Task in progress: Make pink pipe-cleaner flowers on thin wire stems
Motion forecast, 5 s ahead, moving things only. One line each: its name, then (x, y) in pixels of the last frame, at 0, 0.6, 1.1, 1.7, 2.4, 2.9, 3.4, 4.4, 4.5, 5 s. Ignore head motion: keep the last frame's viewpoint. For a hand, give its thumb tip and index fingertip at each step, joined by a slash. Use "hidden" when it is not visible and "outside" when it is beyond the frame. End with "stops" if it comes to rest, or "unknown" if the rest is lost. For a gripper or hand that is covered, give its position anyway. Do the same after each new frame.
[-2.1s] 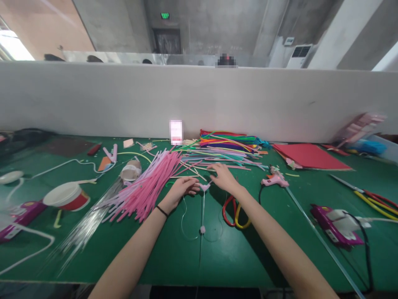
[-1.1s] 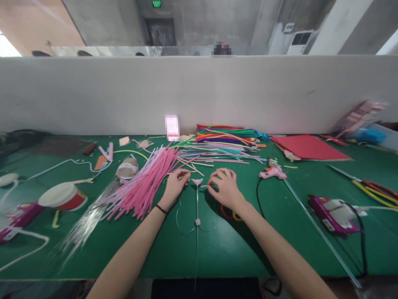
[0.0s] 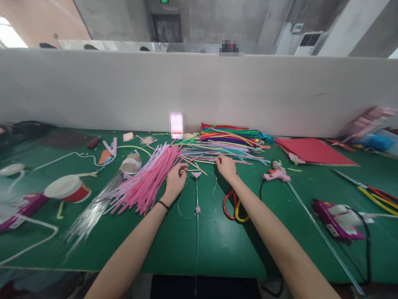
thin wire flower frame with pink pipe-cleaner wraps: (198, 203) (198, 203) (198, 203) (198, 203) (198, 203) (201, 199) (208, 205) (208, 209) stops
short pale pink pipe-cleaner piece: hidden (201, 195) (203, 196) (224, 177) (225, 177) (227, 174) (217, 171) (209, 184) (210, 183) (214, 180)
left hand: (184, 174)/(189, 167) (181, 169)/(185, 164) (181, 169)/(185, 164) (182, 167)/(185, 164) (183, 168)/(186, 164) (181, 176)/(187, 166) (193, 175)/(196, 172) (205, 186)/(205, 187) (205, 185)/(204, 186) (195, 175)/(196, 174)
right hand: (217, 160)/(216, 161) (204, 192)/(204, 195) (209, 194)/(203, 195) (229, 178)/(225, 178) (227, 173)/(228, 181) (228, 176)/(231, 174) (221, 175)/(218, 173) (215, 184)/(212, 185) (217, 181)/(215, 183) (226, 176)/(223, 179)

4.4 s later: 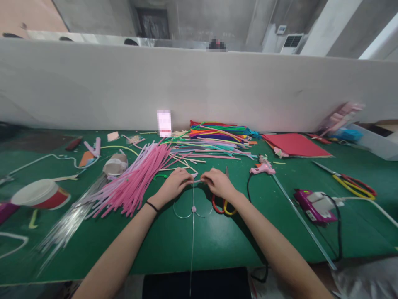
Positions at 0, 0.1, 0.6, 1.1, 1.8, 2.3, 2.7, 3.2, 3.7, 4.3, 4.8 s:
thin wire flower frame with pink pipe-cleaner wraps: (193, 203) (193, 203) (193, 203) (193, 203) (193, 203) (193, 203) (193, 203) (193, 203) (193, 203) (190, 214) (187, 214)
short pale pink pipe-cleaner piece: (197, 181) (198, 179) (202, 176) (202, 178) (197, 182) (195, 187) (191, 223) (194, 215) (195, 221) (191, 223) (188, 218)
left hand: (193, 183)/(194, 184) (193, 181)/(193, 183) (183, 173)/(185, 172) (185, 177)/(186, 176) (187, 183)/(188, 182) (188, 181)/(189, 180) (188, 182)/(189, 178) (183, 215)/(183, 217) (186, 230)/(189, 229) (189, 226)/(191, 224) (184, 222)/(185, 209)
right hand: (203, 180)/(201, 182) (206, 178)/(204, 180) (214, 172)/(212, 175) (212, 175)/(211, 178) (206, 180)/(206, 181) (204, 188)/(204, 187) (204, 217)/(203, 217) (206, 217)/(207, 216) (207, 219)/(205, 220) (199, 228)/(193, 227) (193, 223)/(190, 223)

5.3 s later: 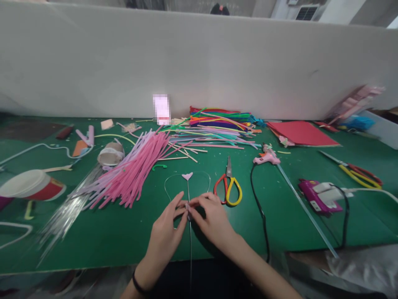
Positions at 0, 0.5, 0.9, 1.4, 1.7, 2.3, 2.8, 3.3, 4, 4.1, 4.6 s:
short pale pink pipe-cleaner piece: (188, 205) (187, 212) (191, 210) (191, 208) (189, 207) (191, 205) (191, 209) (190, 214) stops
left hand: (186, 213)/(183, 194) (181, 216)/(183, 209) (186, 213)/(190, 214) (189, 211)/(192, 212) (187, 208)/(188, 203) (188, 208)/(192, 202) (182, 214)/(185, 217) (176, 215)/(177, 219) (186, 225)/(188, 215) (188, 224)/(189, 215) (187, 223)/(190, 218)
right hand: (191, 208)/(189, 207) (195, 208)/(195, 210) (192, 210)/(192, 209) (193, 207)/(189, 208) (190, 212)/(187, 210) (192, 207)/(190, 209) (199, 206)/(199, 209) (208, 209)/(205, 213) (201, 216)/(200, 218) (200, 215)/(198, 216) (197, 218)/(193, 217)

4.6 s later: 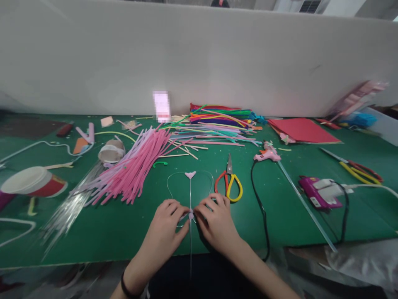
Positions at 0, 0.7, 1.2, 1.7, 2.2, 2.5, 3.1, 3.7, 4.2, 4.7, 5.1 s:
thin wire flower frame with pink pipe-cleaner wraps: (191, 208) (192, 207) (192, 207) (191, 207) (188, 198) (195, 186) (209, 169) (222, 171) (220, 172) (208, 167) (204, 169)
short pale pink pipe-cleaner piece: (192, 211) (191, 211) (192, 213) (186, 212) (185, 198) (196, 189) (216, 169) (225, 172) (226, 178) (215, 166) (216, 170)
left hand: (188, 219)/(191, 214) (190, 218)/(193, 213) (189, 223)/(194, 213) (179, 214)/(177, 198) (175, 206)/(164, 192) (176, 195)/(177, 183) (207, 179)/(210, 171) (213, 171)/(219, 170) (217, 184)/(219, 177) (206, 174)/(211, 169) (206, 173)/(211, 172)
right hand: (198, 214)/(195, 213) (199, 210)/(195, 211) (199, 220)/(195, 216) (198, 220)/(192, 213) (196, 209)/(191, 201) (198, 201)/(196, 188) (205, 184)/(208, 163) (213, 175)/(212, 161) (211, 179)/(207, 160) (217, 188)/(224, 181) (206, 181)/(205, 177)

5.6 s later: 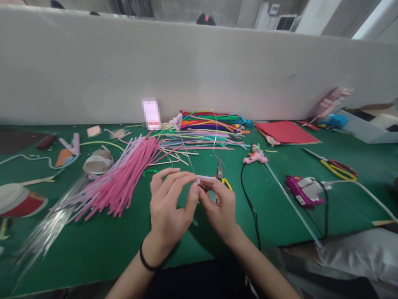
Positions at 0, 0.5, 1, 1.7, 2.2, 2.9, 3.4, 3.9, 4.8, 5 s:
thin wire flower frame with pink pipe-cleaner wraps: (192, 173) (188, 177) (178, 181) (175, 188) (176, 189) (175, 191) (175, 192) (175, 193) (177, 191) (178, 191)
short pale pink pipe-cleaner piece: (205, 179) (202, 184) (196, 182) (189, 181) (185, 180) (187, 183) (187, 184) (188, 184) (191, 185) (193, 186)
left hand: (193, 187)/(198, 180) (190, 188)/(196, 188) (190, 186)/(188, 185) (190, 182)/(187, 181) (188, 184)/(185, 183) (189, 187)/(185, 185) (190, 189)/(186, 187) (190, 190)/(187, 188) (192, 188)/(189, 186) (191, 187)/(191, 186)
right hand: (197, 190)/(194, 181) (196, 192)/(191, 188) (200, 187)/(193, 179) (202, 189)/(200, 178) (197, 185)/(196, 188) (205, 182)/(197, 188) (205, 187)/(198, 188) (201, 189)/(196, 189) (215, 185)/(210, 189) (213, 188)/(210, 186)

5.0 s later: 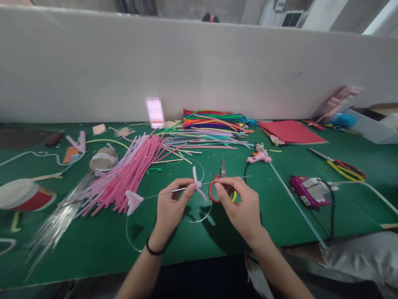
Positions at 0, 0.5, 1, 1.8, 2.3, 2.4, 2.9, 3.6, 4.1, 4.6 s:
thin wire flower frame with pink pipe-cleaner wraps: (183, 189) (183, 189) (187, 186) (188, 186) (180, 184) (182, 185) (188, 197) (178, 198) (178, 198) (184, 203)
short pale pink pipe-cleaner piece: (197, 184) (197, 189) (180, 186) (158, 162) (166, 151) (170, 151) (182, 163) (189, 165) stops
left hand: (195, 185)/(195, 185) (200, 191)/(197, 188) (177, 187)/(176, 183) (161, 171)/(159, 165) (176, 151)/(175, 150) (179, 152)/(178, 153) (190, 164)/(189, 165) (191, 167)/(189, 167) (188, 166)/(185, 166) (193, 173)/(193, 168)
right hand: (218, 186)/(214, 185) (209, 192)/(204, 189) (213, 192)/(209, 189) (206, 206)/(201, 200) (200, 197)/(196, 200) (209, 170)/(204, 170) (190, 168)/(185, 159) (196, 169)/(190, 161) (194, 164)/(194, 166) (193, 166)/(191, 164)

